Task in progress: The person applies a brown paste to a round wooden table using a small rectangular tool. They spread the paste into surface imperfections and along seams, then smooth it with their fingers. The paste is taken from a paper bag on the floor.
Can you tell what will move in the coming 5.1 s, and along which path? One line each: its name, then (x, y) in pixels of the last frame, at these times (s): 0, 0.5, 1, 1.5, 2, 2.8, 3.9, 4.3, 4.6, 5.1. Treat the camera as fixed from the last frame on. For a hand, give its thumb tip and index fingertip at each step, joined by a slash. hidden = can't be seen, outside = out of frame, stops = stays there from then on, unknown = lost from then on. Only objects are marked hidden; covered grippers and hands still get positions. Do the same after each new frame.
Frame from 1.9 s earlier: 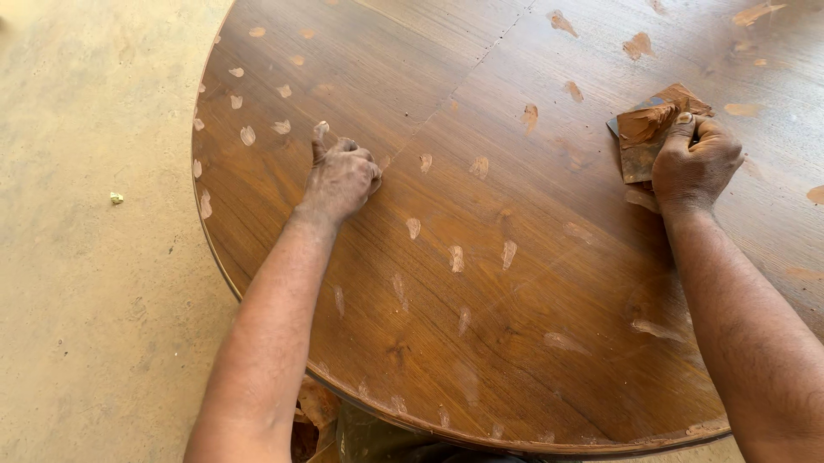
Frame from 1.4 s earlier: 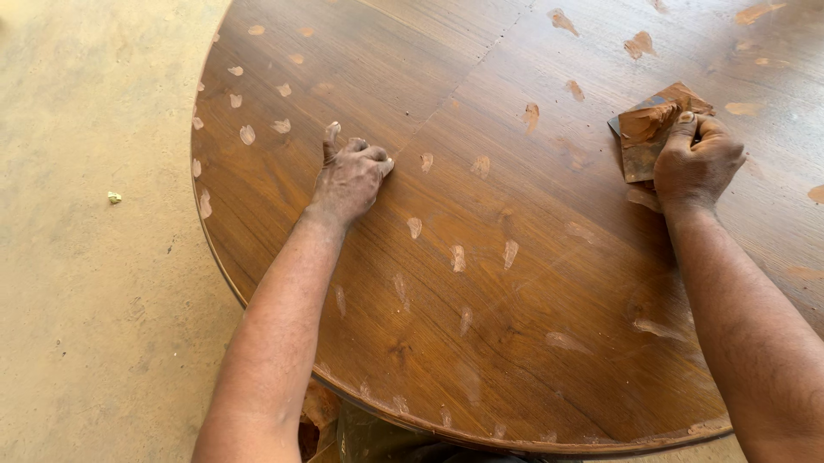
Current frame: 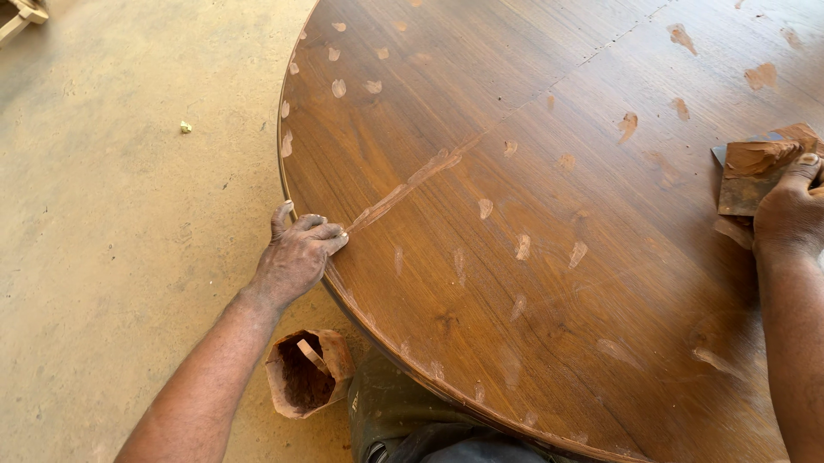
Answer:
metal putty scrapers with brown paste: (760, 174) (757, 170) (736, 177) (572, 259) (602, 235) (810, 164) (801, 173) stops
left hand: (322, 246)/(342, 242) (298, 261)/(320, 261) (332, 294)/(331, 277) (566, 308)/(550, 252) (574, 312)/(551, 290) (512, 106)/(527, 98) (507, 118)/(516, 122) (483, 148)/(497, 130) (467, 138)/(481, 142) (442, 155)/(455, 159)
right hand: (816, 158)/(784, 158) (808, 151)/(781, 150) (787, 155)/(757, 190) (596, 244)/(584, 252) (636, 223)/(623, 240) outside outside outside/(815, 191) outside outside/(822, 194)

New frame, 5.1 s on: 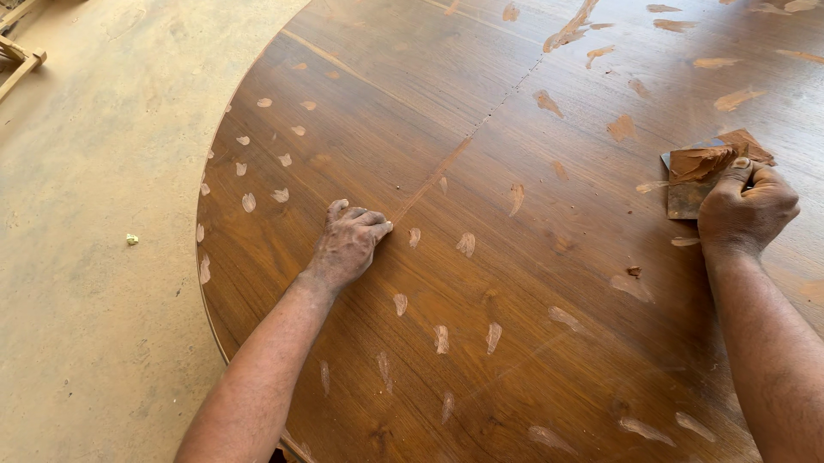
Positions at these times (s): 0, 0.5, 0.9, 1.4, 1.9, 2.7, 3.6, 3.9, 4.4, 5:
left hand: (371, 229)/(386, 229) (353, 221)/(369, 223) (395, 203)/(408, 197) (391, 214)/(398, 219) (393, 200)/(408, 202) (409, 183)/(429, 179) (399, 197)/(412, 206) (439, 186)/(456, 191) (444, 150)/(459, 148) (441, 157)/(455, 159)

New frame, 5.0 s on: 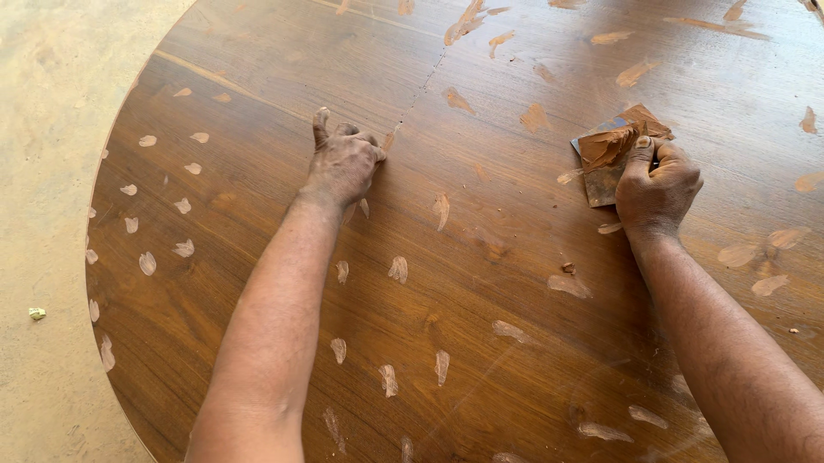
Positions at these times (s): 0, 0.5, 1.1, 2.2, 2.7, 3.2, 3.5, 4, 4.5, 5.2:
left hand: (364, 163)/(381, 162) (359, 171)/(372, 170) (366, 151)/(378, 149) (381, 142)/(388, 134) (368, 140)/(371, 149) (390, 126)/(394, 126) (364, 154)/(371, 156) (364, 159)/(379, 155) (352, 193)/(357, 195) (314, 246)/(327, 239)

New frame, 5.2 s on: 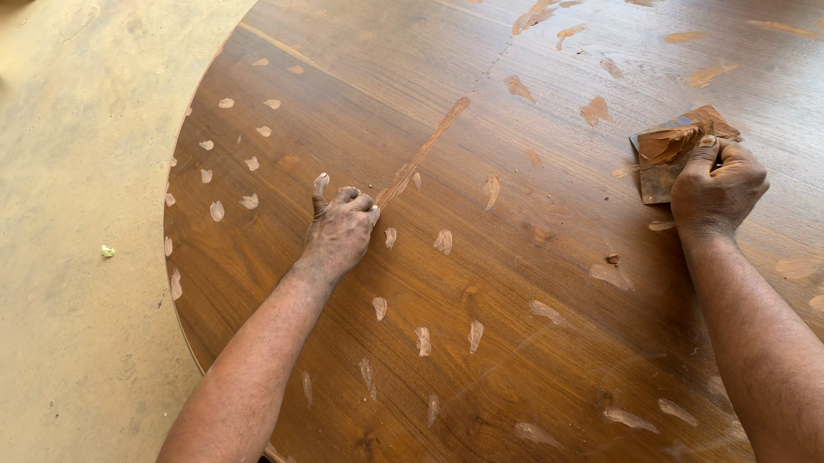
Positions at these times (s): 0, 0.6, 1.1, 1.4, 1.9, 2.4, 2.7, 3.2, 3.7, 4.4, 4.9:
metal putty scrapers with brown paste: (672, 154) (675, 152) (673, 152) (671, 152) (671, 153) (666, 152) (666, 152) (655, 158) (655, 158) (648, 163) (648, 165)
left hand: (360, 220)/(372, 216) (326, 270)/(341, 264) (361, 224)/(384, 207) (351, 213)/(373, 214) (357, 224)/(381, 213) (351, 217)/(376, 208) (354, 213)/(377, 206) (410, 224)/(420, 209) (461, 222)/(457, 224) (475, 142)/(503, 126) (491, 132)/(502, 134)
right hand: (714, 154)/(698, 164) (718, 149)/(700, 172) (716, 149)/(698, 170) (714, 148)/(694, 166) (711, 148)/(695, 161) (710, 146)/(689, 164) (711, 144)/(688, 166) (697, 144)/(681, 166) (693, 143)/(684, 169) (688, 151)/(675, 164) (690, 151)/(676, 165)

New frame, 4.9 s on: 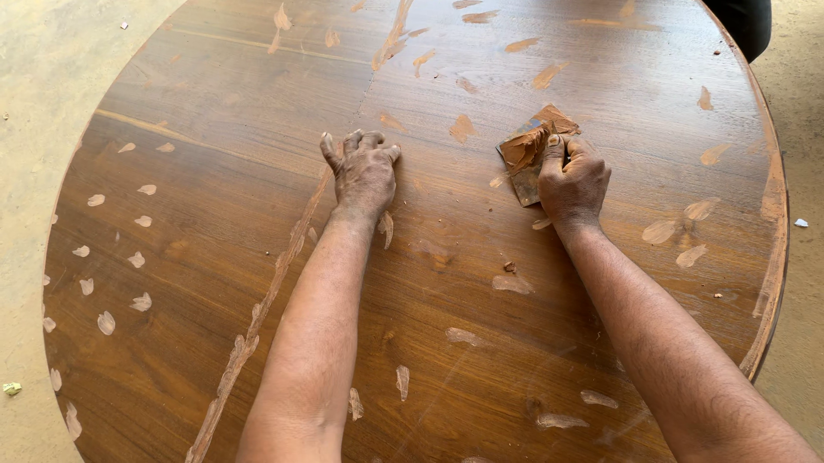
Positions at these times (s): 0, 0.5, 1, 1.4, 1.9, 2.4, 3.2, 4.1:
metal putty scrapers with brown paste: (529, 156) (529, 153) (533, 149) (538, 143) (555, 124) (556, 108) (558, 301) (665, 366)
left hand: (388, 157)/(399, 156) (404, 233)/(422, 219) (551, 371)/(548, 317) outside/(531, 400) outside/(483, 432) outside/(408, 462) outside outside
right hand: (557, 137)/(551, 150) (555, 134)/(553, 152) (560, 128)/(554, 142) (569, 121)/(559, 148) (589, 98)/(581, 120) (555, 80)/(545, 81) (591, 295)/(577, 297) (721, 368)/(697, 356)

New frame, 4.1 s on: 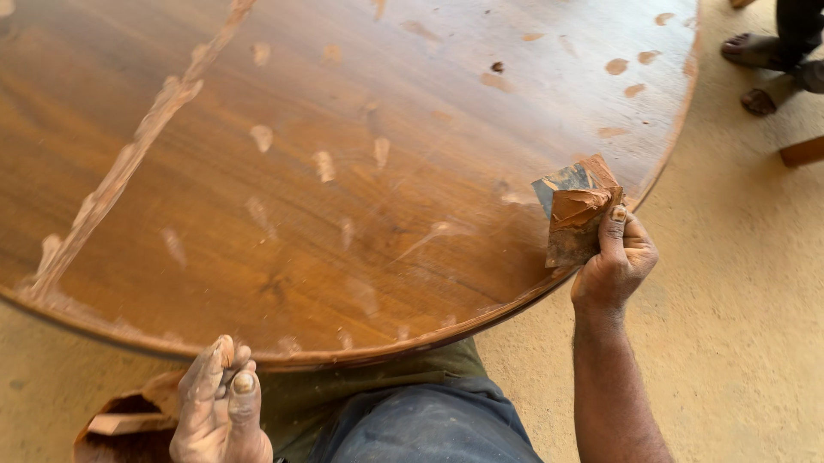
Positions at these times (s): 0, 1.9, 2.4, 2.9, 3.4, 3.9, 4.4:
metal putty scrapers with brown paste: (577, 211) (554, 213) (551, 200) (432, 129) (299, 71) (287, 64) (319, 56)
left hand: (246, 378)/(224, 353) (303, 275)/(294, 258) unknown
right hand: (618, 207)/(602, 202) (587, 227)/(576, 220) (583, 210)/(572, 201) (464, 112)/(446, 125) (314, 37)/(313, 57) (293, 29)/(299, 54) (329, 25)/(327, 40)

